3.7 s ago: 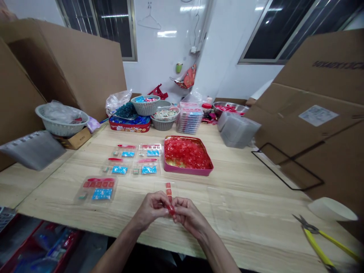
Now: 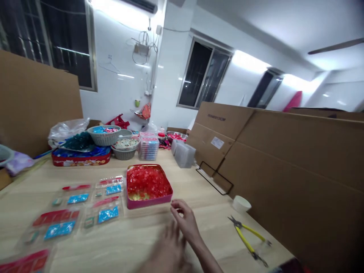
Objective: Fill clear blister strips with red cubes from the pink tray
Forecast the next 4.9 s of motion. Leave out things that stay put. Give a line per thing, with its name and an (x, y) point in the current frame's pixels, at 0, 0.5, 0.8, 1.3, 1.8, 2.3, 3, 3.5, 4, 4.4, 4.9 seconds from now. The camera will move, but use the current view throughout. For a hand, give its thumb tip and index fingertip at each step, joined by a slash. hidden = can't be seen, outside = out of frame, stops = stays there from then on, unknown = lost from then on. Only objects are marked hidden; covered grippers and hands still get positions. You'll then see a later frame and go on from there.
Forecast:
clear blister strip with red cubes: (173, 231) (145, 236) (142, 250) (142, 250) (142, 250) (142, 239) (143, 244) (144, 244) (142, 236) (144, 241) (144, 241)
left hand: (187, 263)/(184, 232) (145, 255)/(145, 248) (139, 232)/(140, 237) (142, 219)/(143, 220) (141, 223)/(146, 221) (139, 220)/(143, 221) (145, 215)/(142, 213) (139, 226)/(143, 228) (137, 223)/(141, 224) (143, 215)/(144, 213) (146, 224)/(146, 223)
right hand: (172, 207)/(170, 207) (159, 186)/(154, 186) (153, 197)/(150, 197) (149, 221)/(144, 221) (147, 220)/(142, 221) (146, 193)/(142, 194) (143, 217)/(145, 215) (146, 219)/(144, 221) (142, 195)/(141, 196) (145, 209)/(146, 208) (146, 224)/(145, 220)

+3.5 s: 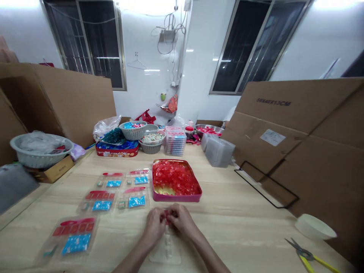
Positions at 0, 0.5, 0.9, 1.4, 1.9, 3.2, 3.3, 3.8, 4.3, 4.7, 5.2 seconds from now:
clear blister strip with red cubes: (168, 238) (167, 231) (167, 237) (167, 237) (167, 237) (166, 229) (167, 229) (166, 225) stops
left hand: (164, 220)/(168, 222) (162, 216)/(166, 218) (167, 211)/(168, 209) (170, 220)/(170, 219) (168, 224)/(167, 226) (163, 224)/(166, 227) (162, 225)/(166, 228) (162, 217)/(166, 220) (163, 215)/(165, 217) (170, 215)/(166, 220) (167, 225)/(162, 221)
right hand: (171, 215)/(169, 216) (167, 190)/(166, 191) (169, 205)/(171, 204) (170, 220)/(169, 216) (168, 226)/(167, 220) (170, 222)/(169, 226) (174, 211)/(170, 213) (185, 191)/(182, 192) (174, 190)/(174, 189) (166, 219)/(167, 215) (166, 224)/(167, 221)

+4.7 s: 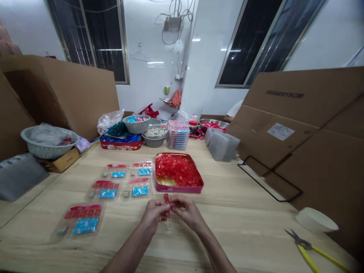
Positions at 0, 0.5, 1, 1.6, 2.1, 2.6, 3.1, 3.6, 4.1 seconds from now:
left hand: (172, 204)/(169, 208) (169, 212)/(164, 209) (165, 217)/(169, 218) (169, 207)/(168, 211) (170, 209)/(167, 208) (173, 217)/(168, 211) (173, 221)/(170, 214) (173, 224)/(170, 216) (168, 225)/(168, 222)
right hand: (169, 207)/(169, 203) (169, 212)/(169, 210) (176, 203)/(172, 204) (182, 182)/(180, 180) (170, 212)/(170, 209) (171, 214)/(172, 212) (171, 220)/(175, 221) (173, 224)/(176, 224) (175, 227)/(174, 229)

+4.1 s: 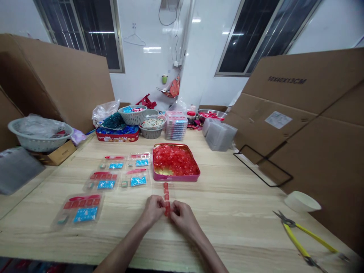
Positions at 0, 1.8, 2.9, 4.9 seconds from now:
clear blister strip with red cubes: (167, 199) (138, 225) (133, 177) hidden
blister pack with blue beads: (80, 210) (80, 210) (80, 210) (103, 174)
left hand: (166, 211)/(166, 208) (123, 237)/(130, 228) (132, 186)/(128, 171) (94, 181)/(99, 159)
right hand: (172, 212)/(172, 215) (159, 219)/(151, 212) (136, 190)/(134, 173) unknown

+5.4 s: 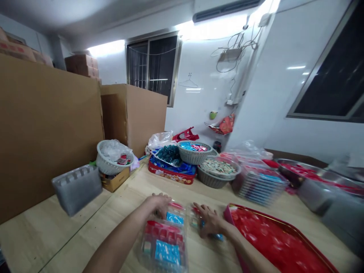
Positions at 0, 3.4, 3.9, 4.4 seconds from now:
stack of clear blister sheets: (78, 189) outside outside outside
blister pack with blue beads: (172, 214) (166, 249) stops
blister pack with blue beads: (208, 224) outside stops
left hand: (164, 225)/(173, 204) outside unknown
right hand: (204, 236)/(193, 204) outside unknown

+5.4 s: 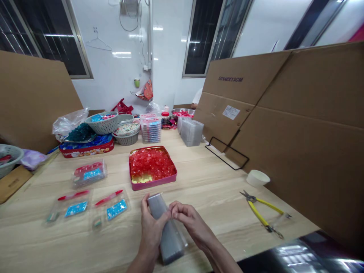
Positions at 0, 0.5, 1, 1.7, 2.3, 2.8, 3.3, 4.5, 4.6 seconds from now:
stack of clear blister sheets: (167, 228) (166, 229) (165, 229) (164, 230) (164, 230) (164, 230) (160, 236) stops
single clear blister sheet: hidden (181, 223) (220, 194) stops
single clear blister sheet: hidden hidden hidden hidden hidden hidden hidden (181, 219) (180, 206)
left hand: (168, 209)/(150, 194) (167, 207)/(151, 195) (166, 207)/(152, 195) (166, 208)/(151, 195) (165, 209)/(151, 196) (165, 209)/(151, 196) (159, 211)/(145, 200) stops
right hand: (174, 213)/(177, 220) (176, 207)/(178, 214) (170, 218)/(171, 222) (169, 219)/(171, 222) (174, 214)/(178, 218) (169, 220)/(172, 224) (185, 210)/(189, 216) (176, 212)/(182, 219) (167, 220)/(170, 226)

